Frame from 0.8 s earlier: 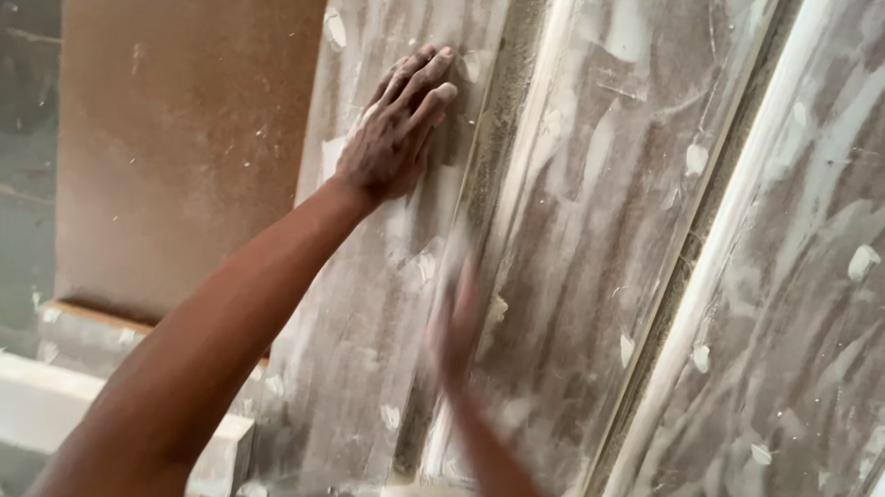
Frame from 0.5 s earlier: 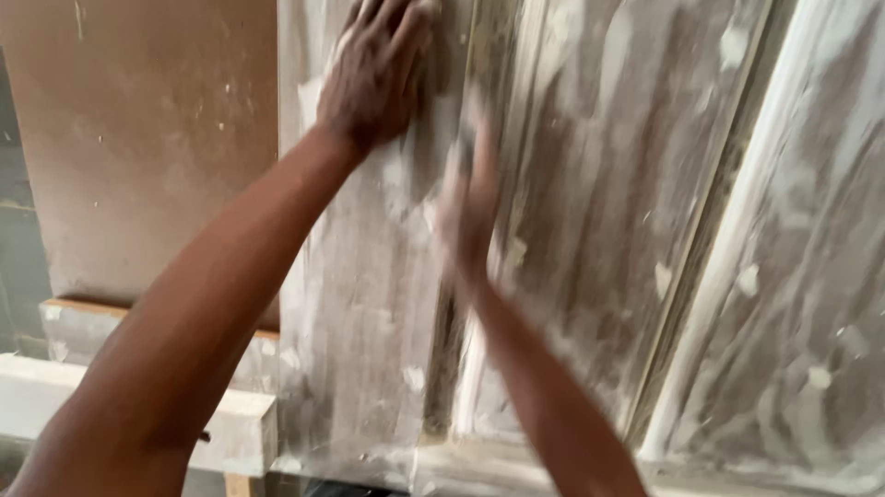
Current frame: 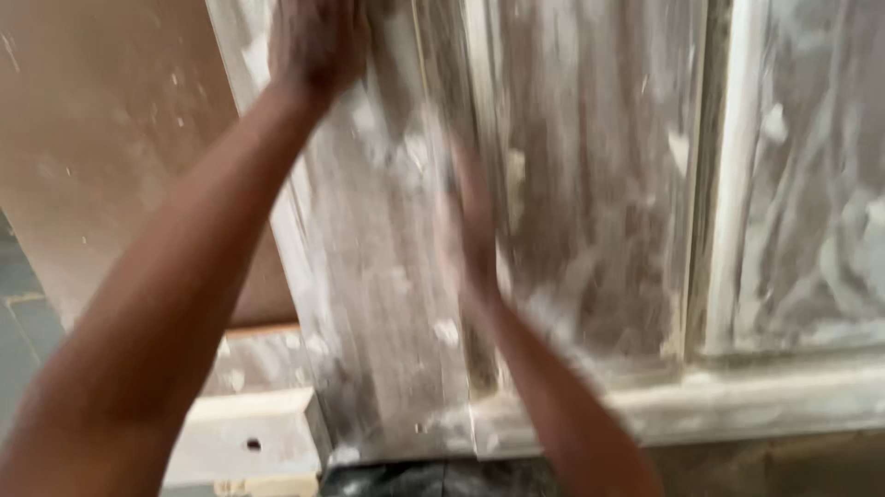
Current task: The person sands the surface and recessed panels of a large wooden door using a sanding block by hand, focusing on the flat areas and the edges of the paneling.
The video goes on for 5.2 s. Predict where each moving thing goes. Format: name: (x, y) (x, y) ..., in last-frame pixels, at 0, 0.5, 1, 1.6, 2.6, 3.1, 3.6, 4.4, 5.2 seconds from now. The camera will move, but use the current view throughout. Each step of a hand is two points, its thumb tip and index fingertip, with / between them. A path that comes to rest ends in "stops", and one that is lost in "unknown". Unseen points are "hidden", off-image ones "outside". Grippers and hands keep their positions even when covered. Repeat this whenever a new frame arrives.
dark gray sanding block: (449, 174) (498, 329) (471, 317) (444, 305) (444, 330) (444, 317) (448, 331) (433, 223) (451, 335)
left hand: (365, 9)/outside (464, 122)/(457, 39) (445, 206)/(453, 228) (450, 354)/(460, 359) (436, 394)/(477, 397) (435, 354)/(460, 355) (454, 408)/(477, 379) (432, 249)/(446, 237) (424, 398)/(470, 401)
right hand: (448, 168)/(446, 142) (498, 363)/(544, 310) (621, 299)/(640, 276) (608, 306)/(639, 284) (611, 311)/(656, 294) (618, 307)/(659, 293) (619, 316)/(652, 301) (626, 309)/(666, 295) (611, 315)/(641, 300)

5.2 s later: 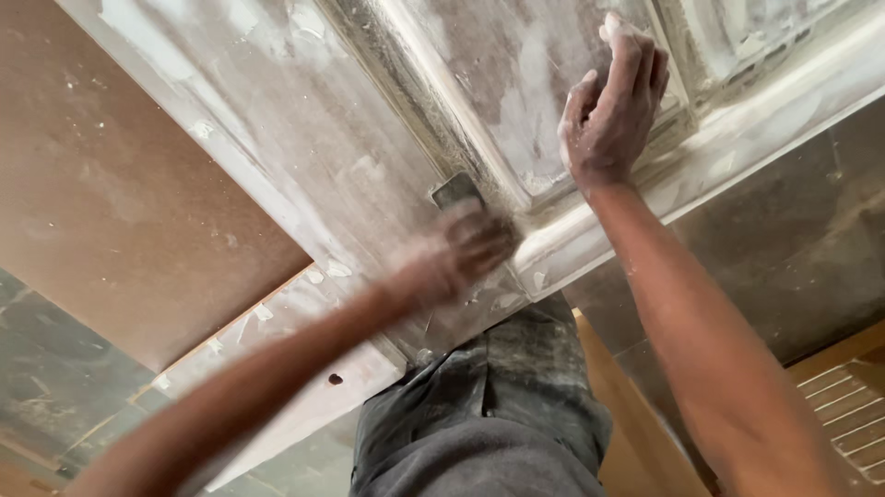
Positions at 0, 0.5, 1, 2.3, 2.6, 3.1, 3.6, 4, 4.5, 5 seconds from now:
dark gray sanding block: (460, 200) (390, 101) outside (437, 144) (507, 219) (519, 197) (528, 179) (548, 168) stops
left hand: (465, 269)/(508, 250) outside (348, 65)/outside (395, 176)/(417, 149) (492, 208)/(484, 167) (461, 155)/(460, 123) (413, 204)/(383, 181) (412, 204)/(387, 186) (414, 209)/(391, 187) (415, 214)/(390, 184)
right hand: (592, 72)/(610, 28) outside outside (417, 110)/(396, 58) (516, 255)/(506, 168) (696, 99)/(624, 88) (585, 242)/(518, 207) (576, 254)/(519, 214) (576, 248)/(522, 210) (566, 250)/(516, 216)

